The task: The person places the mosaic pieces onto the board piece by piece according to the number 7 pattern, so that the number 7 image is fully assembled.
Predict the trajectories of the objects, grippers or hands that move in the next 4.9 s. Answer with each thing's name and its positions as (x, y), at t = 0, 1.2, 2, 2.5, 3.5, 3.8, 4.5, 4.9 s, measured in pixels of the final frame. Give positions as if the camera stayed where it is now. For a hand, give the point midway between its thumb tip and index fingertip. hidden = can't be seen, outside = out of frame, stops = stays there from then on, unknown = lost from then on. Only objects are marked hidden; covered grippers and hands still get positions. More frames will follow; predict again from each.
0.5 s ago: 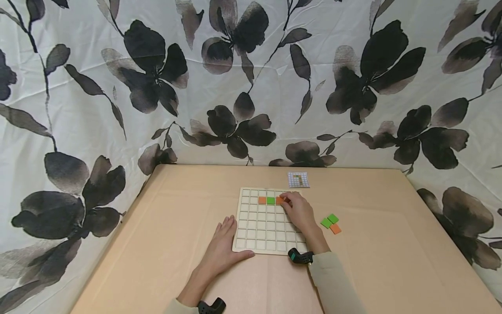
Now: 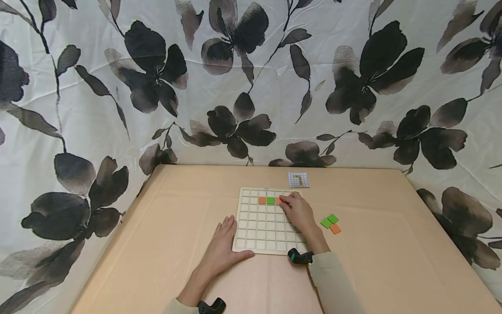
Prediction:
right hand: (278, 202) (278, 204) (282, 205) (290, 208) (301, 206) (305, 206) (318, 204) (322, 205)

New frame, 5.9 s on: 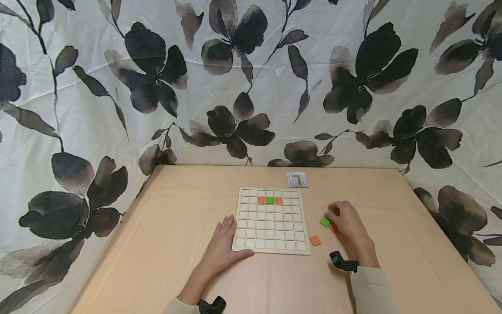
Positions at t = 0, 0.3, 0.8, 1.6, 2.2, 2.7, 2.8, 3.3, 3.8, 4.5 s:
green square tile: (331, 216) (331, 216) (333, 212) (328, 206) (316, 201) (304, 200) (303, 200) (295, 199) (285, 202) (281, 207)
right hand: (327, 213) (328, 215) (329, 215) (325, 209) (313, 203) (303, 202) (301, 203) (293, 200) (283, 203) (280, 206)

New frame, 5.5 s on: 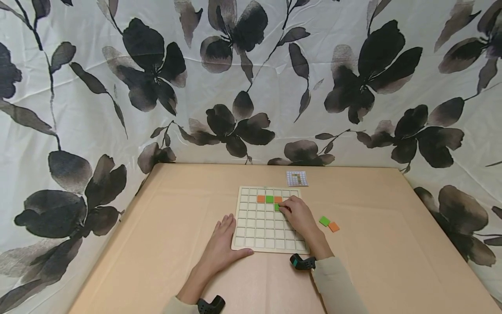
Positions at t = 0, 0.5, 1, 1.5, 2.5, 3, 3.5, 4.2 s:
right hand: (278, 208) (277, 208) (278, 208) (281, 204) (288, 199) (294, 202) (299, 209) (303, 216)

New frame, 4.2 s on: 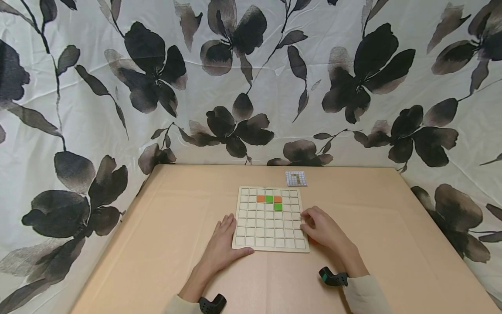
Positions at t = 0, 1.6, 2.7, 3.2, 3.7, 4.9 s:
orange square tile: hidden (313, 238) (316, 234) (314, 232) (306, 227) (289, 219)
right hand: (300, 223) (312, 241) (312, 238) (311, 235) (303, 230) (288, 221)

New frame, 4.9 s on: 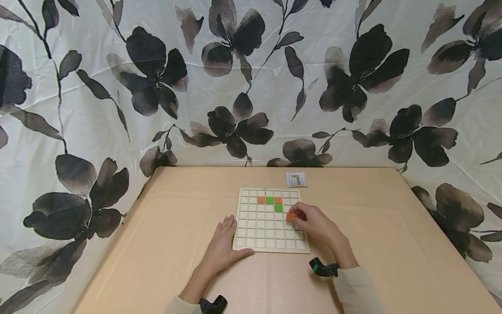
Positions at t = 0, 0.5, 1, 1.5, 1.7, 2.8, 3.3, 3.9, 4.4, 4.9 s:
orange square tile: (290, 217) (286, 216) (282, 215) stops
right hand: (289, 219) (285, 217) (281, 217) (279, 216) (279, 217) (279, 216) (279, 216) (282, 214) (286, 213) (292, 214)

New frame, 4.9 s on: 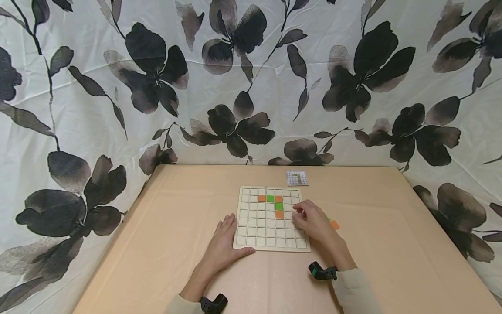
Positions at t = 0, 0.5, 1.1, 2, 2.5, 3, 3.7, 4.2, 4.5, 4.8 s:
green square tile: (325, 220) (325, 220) (325, 220) (325, 220) (324, 219) (324, 218) (324, 217) (320, 214) (317, 214) (314, 213)
right hand: (292, 214) (299, 215) (307, 216) (320, 218) (322, 220) (322, 221) (322, 218) (319, 215) (316, 215) (314, 214)

